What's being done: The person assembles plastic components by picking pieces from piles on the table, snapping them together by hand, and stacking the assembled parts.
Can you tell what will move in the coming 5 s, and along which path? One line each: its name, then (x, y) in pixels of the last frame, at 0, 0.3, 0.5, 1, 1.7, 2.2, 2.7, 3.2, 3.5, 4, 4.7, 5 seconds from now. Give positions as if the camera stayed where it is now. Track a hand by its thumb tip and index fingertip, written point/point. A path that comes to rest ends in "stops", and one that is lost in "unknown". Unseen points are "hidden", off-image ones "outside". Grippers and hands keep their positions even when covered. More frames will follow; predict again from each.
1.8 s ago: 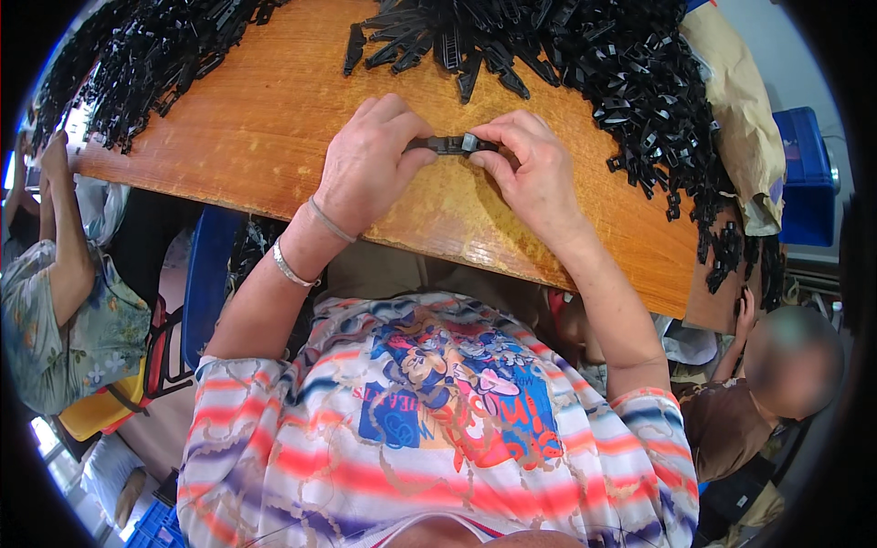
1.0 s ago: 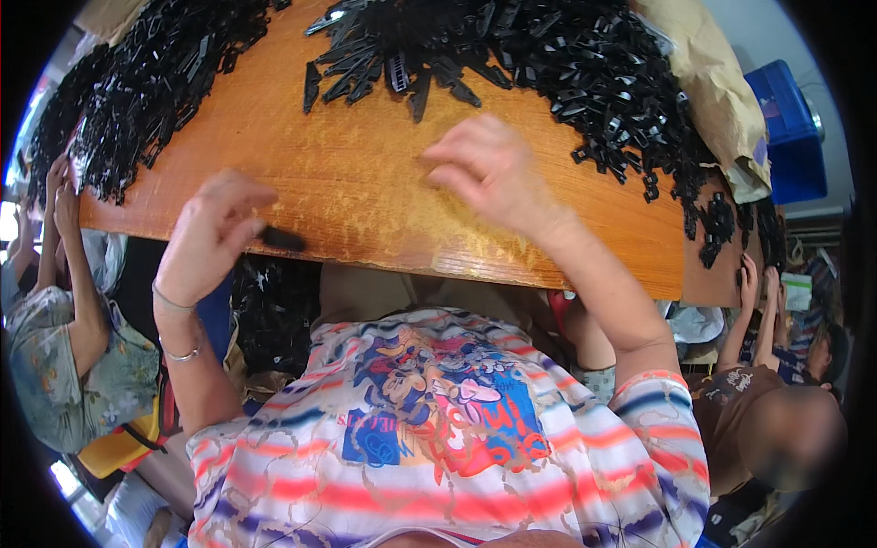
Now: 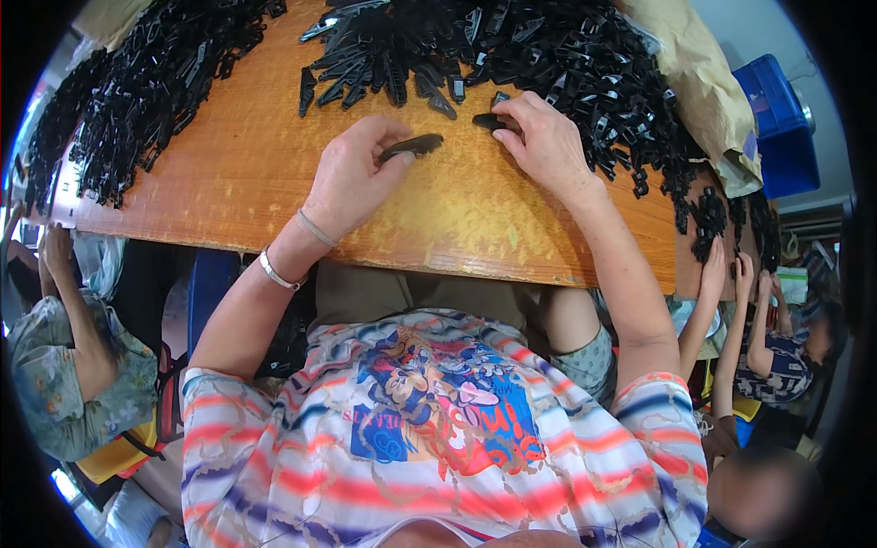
long black plastic clip half: (412, 147) (419, 151) (419, 159) (414, 160) (282, 244) hidden hidden hidden hidden hidden hidden hidden
short black plastic clip half: (491, 122) (491, 127) (481, 128) (448, 154) (300, 252) hidden hidden hidden hidden hidden hidden hidden
long black plastic clip half: (440, 103) (440, 103) (440, 103) (440, 103) (440, 103) (420, 141) (404, 175) (397, 171) (395, 176) (242, 247) hidden hidden
short black plastic clip half: hidden hidden hidden (497, 101) (497, 101) (499, 102) (482, 163) (441, 162) (420, 174) hidden hidden hidden
long black plastic clip half: hidden hidden hidden hidden hidden hidden hidden hidden hidden hidden (390, 58) (398, 104)
short black plastic clip half: hidden hidden hidden hidden hidden hidden hidden (534, 150) (534, 150) (537, 145) (492, 175) (495, 165)
left hand: (408, 157)/(403, 137) (410, 167)/(403, 149) (408, 173)/(404, 158) (398, 171)/(395, 156) (265, 226)/(279, 204) (433, 111)/(450, 102) (385, 177)/(386, 159) (386, 181)/(382, 167) (389, 186)/(386, 173) (248, 206)/(254, 185) (410, 90)/(384, 73) (410, 113)/(399, 84)
right hand: (500, 136)/(500, 116) (495, 134)/(489, 115) (480, 140)/(469, 119) (453, 166)/(454, 148) (467, 154)/(462, 141) (501, 115)/(492, 96) (489, 173)/(486, 157) (448, 175)/(442, 155) (424, 187)/(418, 167) (517, 154)/(532, 132) (492, 187)/(489, 169) (493, 179)/(496, 162)

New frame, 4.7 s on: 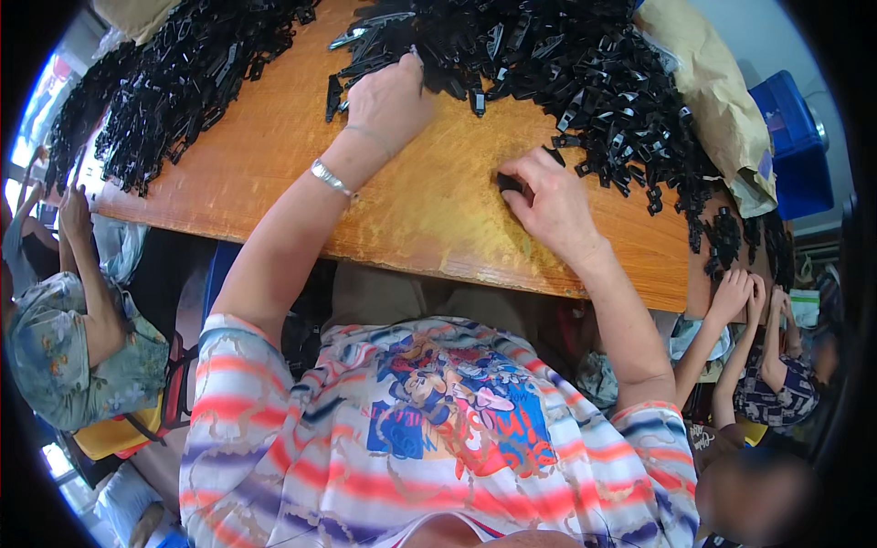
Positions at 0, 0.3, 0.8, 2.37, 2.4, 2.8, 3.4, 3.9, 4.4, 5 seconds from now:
long black plastic clip half: (417, 66) (423, 110) (430, 158) hidden hidden hidden hidden hidden hidden hidden
short black plastic clip half: (510, 182) (513, 173) (466, 154) hidden hidden hidden hidden hidden hidden hidden
long black plastic clip half: hidden hidden (388, 98) (405, 133) (406, 133) (410, 142) (386, 165) hidden hidden hidden
short black plastic clip half: hidden hidden hidden (520, 166) (519, 163) (446, 141) (413, 166) hidden hidden hidden
long black plastic clip half: hidden hidden hidden (411, 77) (411, 77) (411, 77) (411, 77) (411, 77) (487, 128) (433, 109)
short black plastic clip half: hidden hidden hidden hidden hidden hidden hidden (504, 99) (536, 141) (458, 145)
left hand: (435, 97)/(410, 80) (433, 119)/(424, 91) (421, 165)/(419, 151) (398, 133)/(390, 122) (400, 129)/(394, 117) (405, 148)/(407, 131) (379, 176)/(370, 163) (414, 121)/(422, 101) (493, 148)/(475, 117) (425, 129)/(415, 112)
right hand: (509, 195)/(507, 177) (511, 187)/(515, 171) (470, 167)/(468, 150) (522, 176)/(525, 160) (520, 174)/(524, 158) (442, 151)/(446, 133) (407, 181)/(411, 166) (502, 108)/(497, 90) (526, 145)/(521, 122) (467, 135)/(468, 118)

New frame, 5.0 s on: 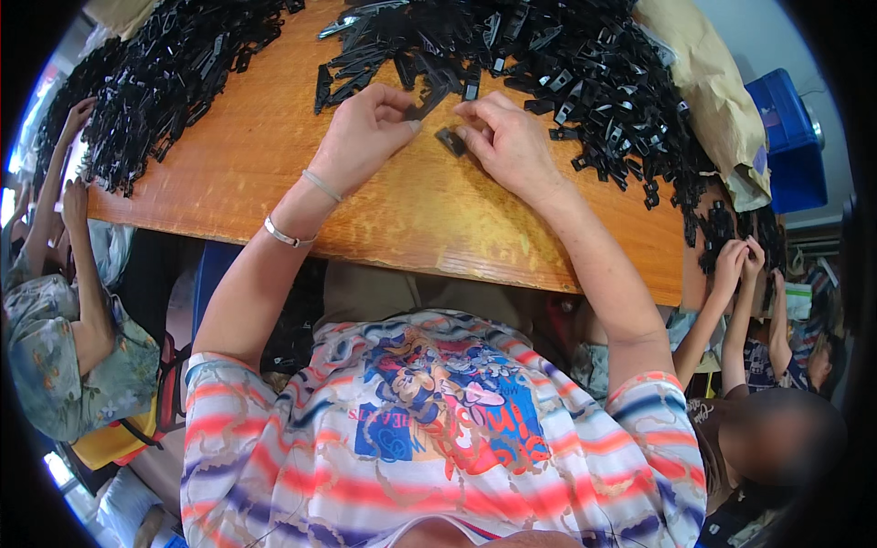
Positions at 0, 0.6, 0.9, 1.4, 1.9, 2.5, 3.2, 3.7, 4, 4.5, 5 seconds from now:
long black plastic clip half: (426, 104) (417, 161) (418, 160) (411, 162) (301, 233) hidden hidden hidden hidden hidden hidden
short black plastic clip half: (452, 141) (478, 140) (477, 144) (449, 157) (320, 234) hidden hidden hidden hidden hidden hidden
long black plastic clip half: hidden hidden hidden hidden hidden hidden (431, 138) (436, 138) (406, 164) hidden hidden
short black plastic clip half: hidden hidden hidden hidden hidden (516, 117) (476, 133) (466, 133) (434, 166) hidden hidden
long black plastic clip half: hidden hidden hidden hidden hidden hidden (406, 71) (406, 71) (406, 71) (405, 77) (407, 117)
short black plastic clip half: hidden hidden hidden hidden hidden hidden hidden hidden (548, 141) (536, 137) (505, 182)
left hand: (417, 124)/(407, 107) (394, 167)/(396, 153) (396, 167)/(397, 152) (398, 170)/(399, 155) (281, 241)/(281, 223) (476, 97)/(474, 83) (426, 146)/(421, 132) (429, 146)/(423, 133) (396, 172)/(389, 159) (410, 87)/(409, 69) (394, 128)/(383, 128)
right hand: (461, 131)/(462, 112) (482, 148)/(476, 130) (477, 154)/(476, 135) (448, 169)/(443, 147) (456, 178)/(455, 161) (519, 129)/(528, 117) (482, 143)/(476, 123) (471, 140)/(465, 121) (449, 172)/(448, 153) (528, 146)/(524, 122) (505, 192)/(508, 177)

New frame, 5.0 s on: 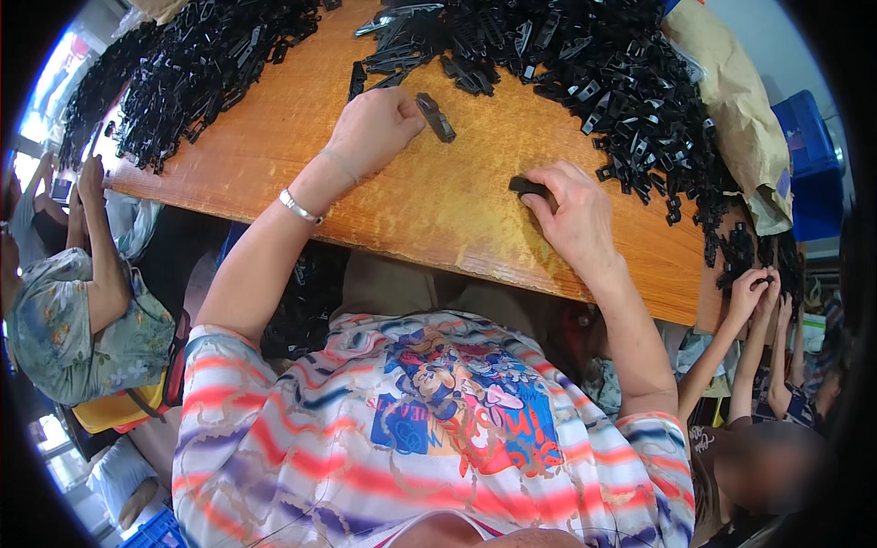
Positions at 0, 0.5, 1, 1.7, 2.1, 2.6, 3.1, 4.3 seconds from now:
long black plastic clip half: (436, 118) (441, 141) (426, 144) hidden hidden hidden hidden hidden
short black plastic clip half: (528, 186) (479, 138) (451, 142) hidden hidden hidden hidden hidden
long black plastic clip half: hidden (381, 87) (381, 87) (389, 80) (401, 103) (429, 134) (426, 148) hidden
short black plastic clip half: hidden hidden hidden hidden (548, 135) (526, 148) (487, 154) hidden
left hand: (422, 127)/(411, 126) (425, 146)/(424, 129) (423, 148)/(419, 136) (384, 94)/(382, 74) (391, 112)/(390, 97) (437, 145)/(434, 128) (408, 156)/(404, 140) (322, 136)/(321, 116)
right hand: (527, 197)/(531, 182) (480, 150)/(481, 136) (450, 155)/(447, 138) (566, 134)/(566, 123) (565, 144)/(559, 125) (521, 159)/(520, 142) (495, 168)/(491, 149) (574, 121)/(584, 113)

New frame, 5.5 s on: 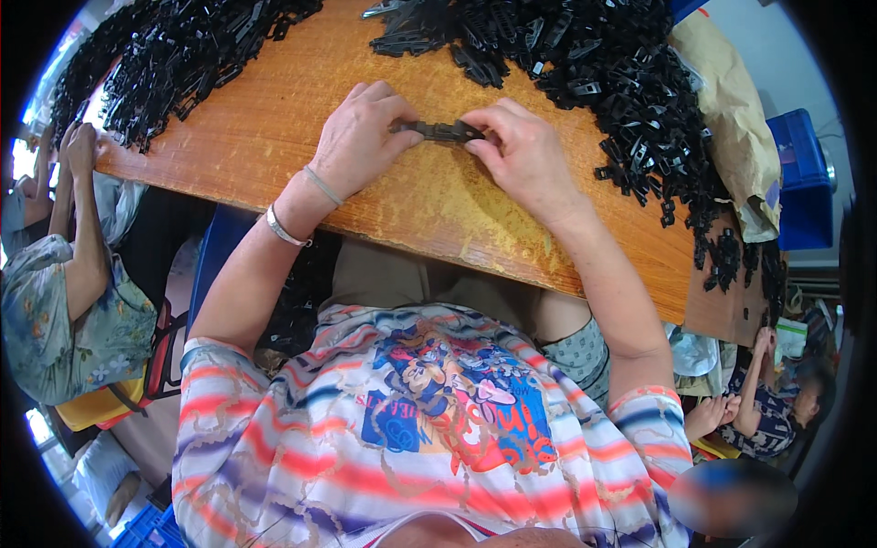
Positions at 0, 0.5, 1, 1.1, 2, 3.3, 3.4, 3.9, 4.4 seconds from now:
short black plastic clip half: (469, 132) (448, 131) hidden hidden hidden hidden hidden hidden hidden
long black plastic clip half: hidden hidden hidden hidden (463, 118) (443, 114) (412, 135) hidden hidden
short black plastic clip half: hidden hidden (561, 97) (552, 94) (523, 133) (466, 116) (437, 141) hidden hidden
long black plastic clip half: hidden hidden hidden hidden (493, 66) (493, 66) (493, 66) (500, 75) (474, 91)
short black plastic clip half: hidden hidden hidden hidden hidden hidden hidden (545, 88) (538, 125)
left hand: (410, 136)/(408, 119) (421, 138)/(414, 126) (379, 105)/(396, 82) (441, 83)/(461, 63) (450, 122)/(453, 100) (441, 122)/(434, 110) (400, 146)/(393, 133) (477, 86)/(488, 67) (460, 107)/(455, 92)
right hand: (471, 145)/(469, 127) (449, 141)/(444, 130) (557, 106)/(558, 94) (555, 105)/(555, 88) (521, 142)/(525, 131) (461, 128)/(462, 112) (452, 144)/(453, 128) (547, 102)/(544, 80) (541, 133)/(551, 116)

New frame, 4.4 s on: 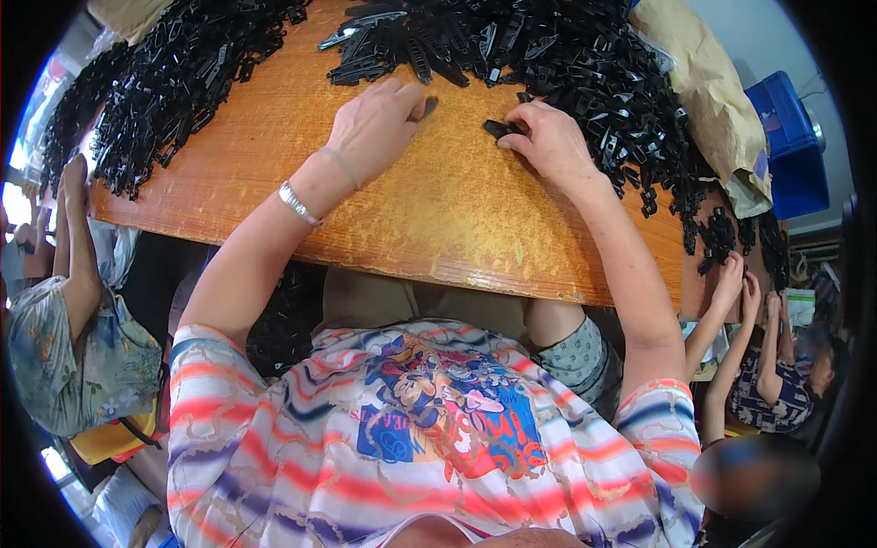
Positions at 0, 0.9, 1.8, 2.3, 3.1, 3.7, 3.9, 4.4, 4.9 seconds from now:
long black plastic clip half: (426, 108) (401, 149) hidden hidden hidden hidden hidden hidden hidden
short black plastic clip half: (500, 130) (427, 146) hidden hidden hidden hidden hidden hidden hidden
long black plastic clip half: hidden hidden (363, 74) (394, 135) (392, 150) (350, 217) stops
short black plastic clip half: hidden hidden (491, 148) (456, 143) (426, 139) (371, 228) stops
long black plastic clip half: hidden hidden hidden (386, 78) (386, 78) (386, 78) (387, 70) (416, 111) (396, 135)
short black plastic clip half: hidden hidden hidden hidden hidden (530, 96) (523, 99) (486, 127) (436, 128)
left hand: (417, 125)/(410, 111) (399, 160)/(394, 145) (360, 87)/(361, 73) (381, 135)/(388, 121) (381, 161)/(377, 147) (355, 120)/(350, 100) (393, 78)/(381, 63) (404, 115)/(395, 104) (391, 141)/(385, 127)
right hand: (504, 139)/(512, 120) (424, 165)/(418, 141) (494, 155)/(486, 145) (450, 165)/(453, 146) (432, 155)/(432, 137) (514, 104)/(523, 87) (523, 109)/(526, 94) (494, 135)/(498, 124) (434, 142)/(435, 125)

